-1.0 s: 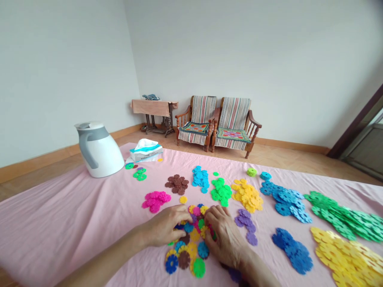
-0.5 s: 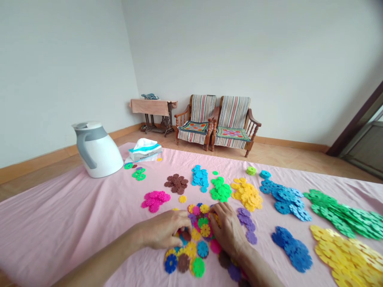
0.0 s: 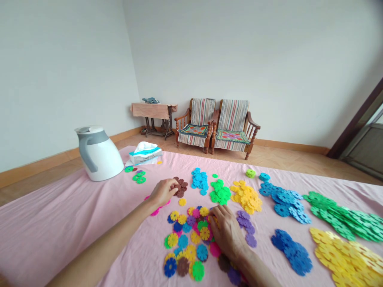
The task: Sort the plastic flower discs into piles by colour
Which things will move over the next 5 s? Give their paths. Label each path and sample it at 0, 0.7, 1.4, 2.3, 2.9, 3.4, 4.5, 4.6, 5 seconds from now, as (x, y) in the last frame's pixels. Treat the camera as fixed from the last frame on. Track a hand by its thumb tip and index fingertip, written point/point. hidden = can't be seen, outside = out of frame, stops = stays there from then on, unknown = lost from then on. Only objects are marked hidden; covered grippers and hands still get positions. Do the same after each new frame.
brown flower disc: (183, 266) (184, 264) (178, 186) hidden hidden hidden hidden hidden hidden
brown flower disc: hidden hidden hidden (197, 214) (175, 181) hidden hidden hidden hidden
yellow flower disc: hidden hidden hidden (212, 219) (212, 219) (212, 219) (213, 222) (213, 221) (221, 222)
left hand: (177, 189)/(180, 190) (181, 283)/(187, 268) (180, 189)/(184, 184) (196, 224)/(202, 220) (184, 183)/(182, 182) (176, 207)/(185, 204) (197, 235)/(206, 230) (199, 228)/(206, 228) (200, 210)/(200, 212)
right hand: (212, 216)/(210, 221) (213, 216)/(211, 221) (215, 214)/(211, 218) (222, 214)/(217, 215) (223, 214)/(216, 215) (222, 215)/(215, 215) (213, 218)/(208, 220) (214, 217)/(209, 220) (213, 212)/(209, 212)

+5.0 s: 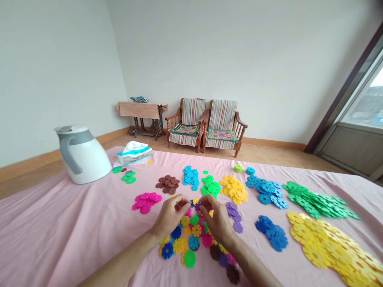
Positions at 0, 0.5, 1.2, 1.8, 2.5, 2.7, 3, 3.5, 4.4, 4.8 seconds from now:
purple flower disc: (198, 207) (237, 208) hidden hidden hidden hidden hidden hidden hidden hidden
yellow flower disc: (211, 213) hidden hidden (220, 197) hidden hidden hidden hidden hidden hidden
left hand: (190, 204)/(191, 206) (180, 199)/(181, 202) (180, 200)/(181, 204) (180, 200)/(181, 204) (180, 200)/(181, 204) (180, 200)/(181, 204) (183, 204)/(185, 205) (182, 203)/(184, 206) (173, 200)/(180, 199) (174, 204)/(179, 206)
right hand: (203, 205)/(200, 205) (236, 209)/(233, 210) (204, 215)/(201, 221) (221, 195)/(219, 195) (206, 210)/(210, 207) (209, 211)/(210, 208) (207, 211)/(205, 211) (201, 215)/(197, 212) (212, 208)/(209, 208) (211, 209)/(207, 208)

